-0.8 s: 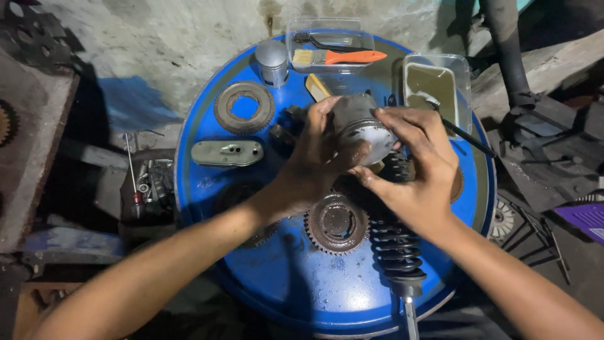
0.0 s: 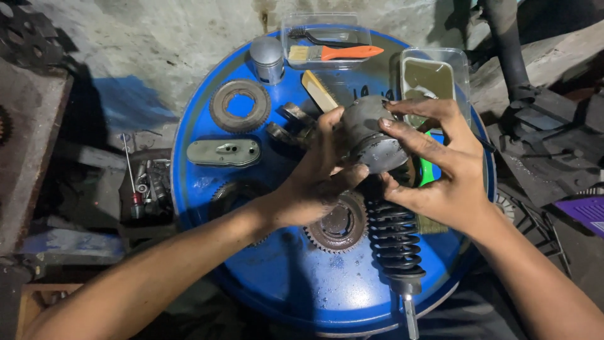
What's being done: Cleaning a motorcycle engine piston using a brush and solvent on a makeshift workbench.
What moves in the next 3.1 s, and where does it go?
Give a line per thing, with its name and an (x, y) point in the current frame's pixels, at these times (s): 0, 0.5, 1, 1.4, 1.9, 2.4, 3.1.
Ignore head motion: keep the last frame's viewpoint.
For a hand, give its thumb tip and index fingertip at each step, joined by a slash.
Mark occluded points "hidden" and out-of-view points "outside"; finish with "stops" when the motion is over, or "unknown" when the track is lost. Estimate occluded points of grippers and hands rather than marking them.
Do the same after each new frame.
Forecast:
grey metal engine piston: (374, 135) (363, 138) (361, 138) (351, 143) (345, 155) stops
black-handled cleaning brush: (456, 128) (456, 128) (456, 128) (456, 128) (455, 122) (456, 106) (389, 152)
left hand: (362, 172)/(354, 116) (353, 141)/(355, 115) (349, 136)/(354, 117) (365, 171)/(353, 113) (367, 189)/(356, 134) (365, 183)/(351, 137) (362, 181)/(356, 146)
right hand: (377, 169)/(388, 121) (355, 172)/(385, 112) (354, 172)/(382, 107) (351, 171)/(370, 115) (461, 114)/(461, 99) (470, 119)/(471, 108) (396, 151)/(405, 152)

